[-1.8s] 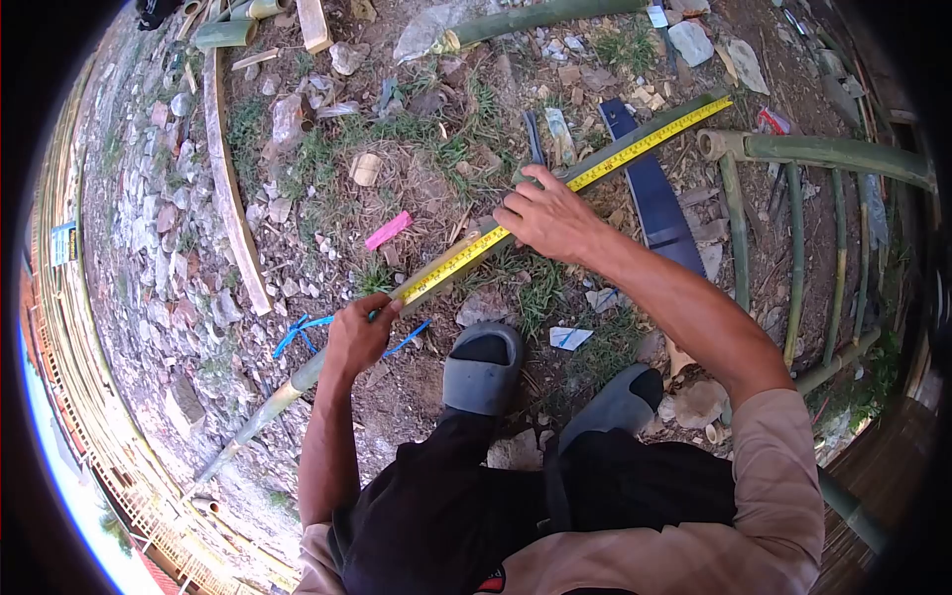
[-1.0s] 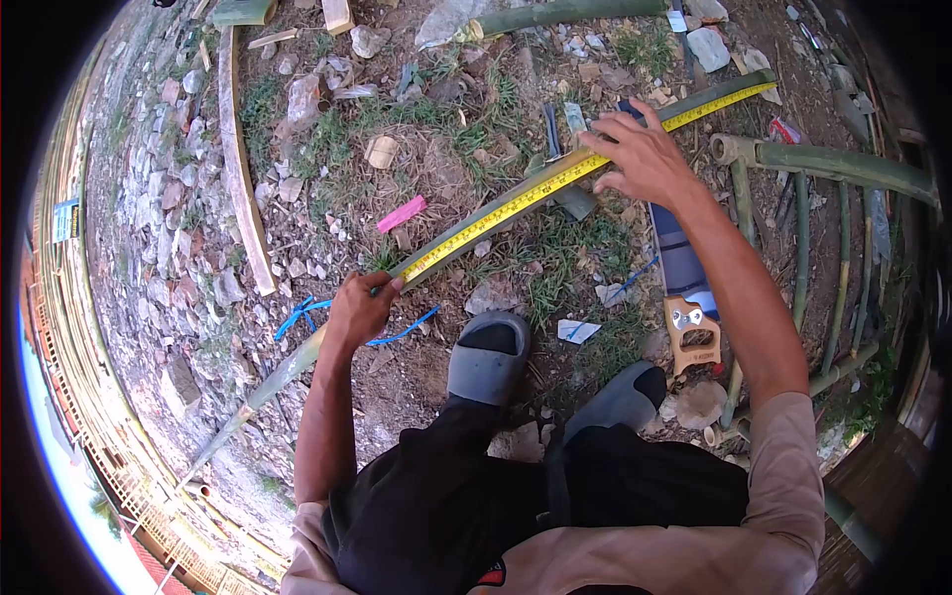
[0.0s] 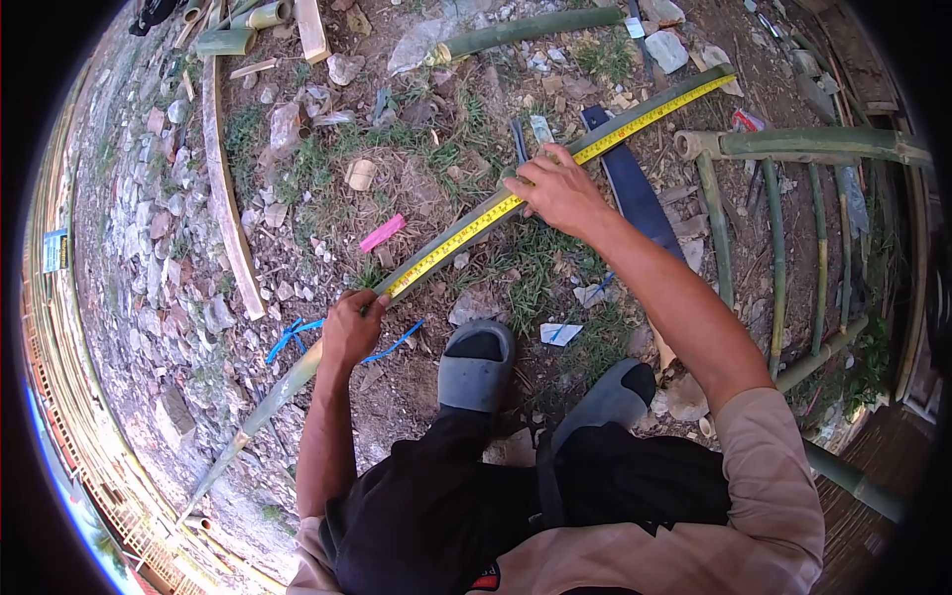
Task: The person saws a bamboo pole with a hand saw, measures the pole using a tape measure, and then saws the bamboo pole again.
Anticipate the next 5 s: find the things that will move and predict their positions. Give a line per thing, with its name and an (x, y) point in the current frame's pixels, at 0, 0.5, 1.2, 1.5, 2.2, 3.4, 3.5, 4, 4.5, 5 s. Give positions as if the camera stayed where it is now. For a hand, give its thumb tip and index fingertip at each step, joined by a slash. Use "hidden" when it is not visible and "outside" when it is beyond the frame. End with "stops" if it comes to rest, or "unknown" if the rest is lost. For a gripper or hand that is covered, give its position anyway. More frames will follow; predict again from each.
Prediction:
long green bamboo pole: (434, 247) (433, 247) (432, 247) (432, 248) (442, 243) (448, 240) (448, 240) (436, 254) (436, 253) (461, 234)
turquoise tape measure with yellow blade: (454, 242) (454, 242) (454, 242) (453, 243) (451, 247) (423, 268) (423, 268) (458, 313) (403, 364) (403, 364)
left hand: (383, 299)/(376, 304) (384, 300)/(377, 304) (387, 299)/(377, 306) (387, 298)/(376, 305) (386, 298)/(375, 305) (385, 299)/(377, 300) (383, 298)/(375, 299) (443, 322)/(437, 328) (424, 267)/(398, 262) (441, 236)/(440, 250)
right hand: (528, 207)/(509, 183) (528, 208)/(509, 183) (528, 209)/(509, 184) (529, 209)/(510, 183) (484, 224)/(492, 217) (468, 232)/(470, 222) (469, 232)/(471, 222) (461, 233)/(467, 222) (463, 235)/(471, 223) (455, 228)/(467, 219)

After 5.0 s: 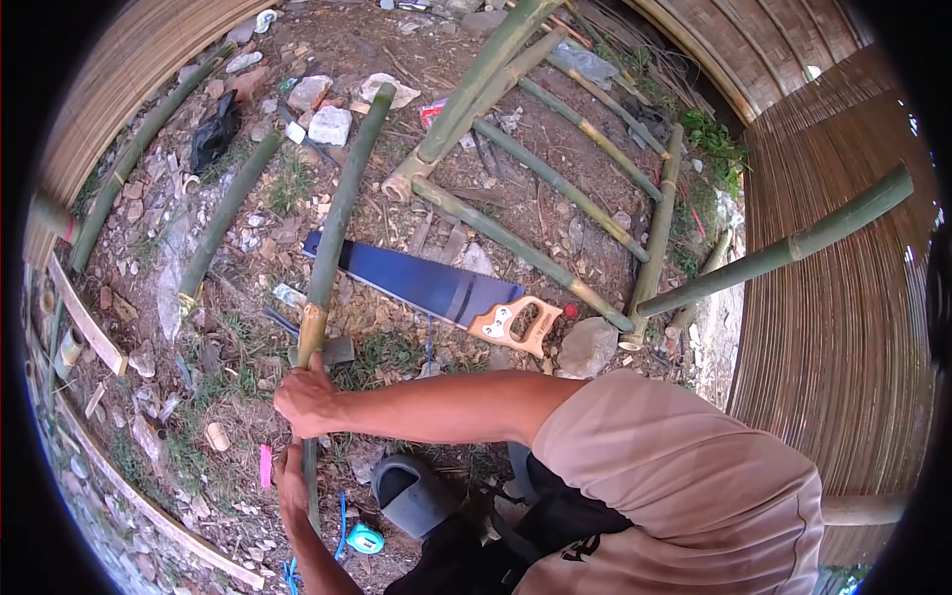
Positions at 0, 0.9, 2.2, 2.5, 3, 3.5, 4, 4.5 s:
long green bamboo pole: (305, 424) (302, 339) (301, 334) (304, 341) (306, 343) (305, 345) stops
hand saw with wooden handle: (443, 293) (443, 293) (467, 272) (387, 301) (446, 333) (384, 313) (360, 304) (440, 321)
left hand: (294, 439)/(307, 443) (311, 298)/(301, 315) (308, 293)/(308, 312) (310, 293)/(311, 314) (312, 292)/(311, 321) (332, 315)/(312, 318) (329, 327)/(311, 323) (325, 324)/(307, 320)
right hand: (296, 426)/(297, 412) (378, 383)/(368, 345) (618, 318)/(598, 320) (490, 321)/(480, 320) (556, 345)/(549, 341) (474, 327)/(468, 323) (458, 329)/(451, 322) (540, 334)/(520, 330)

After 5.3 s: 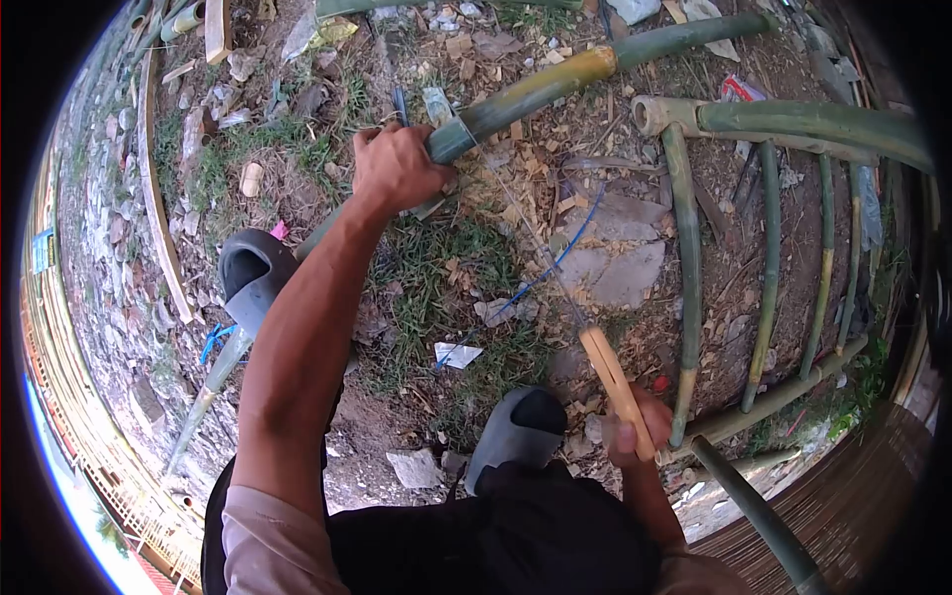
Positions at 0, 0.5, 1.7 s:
hand saw with wooden handle: (553, 272) (558, 292) (562, 296)
right hand: (625, 418)/(616, 400) (626, 443)/(619, 423) (622, 415)/(613, 386)

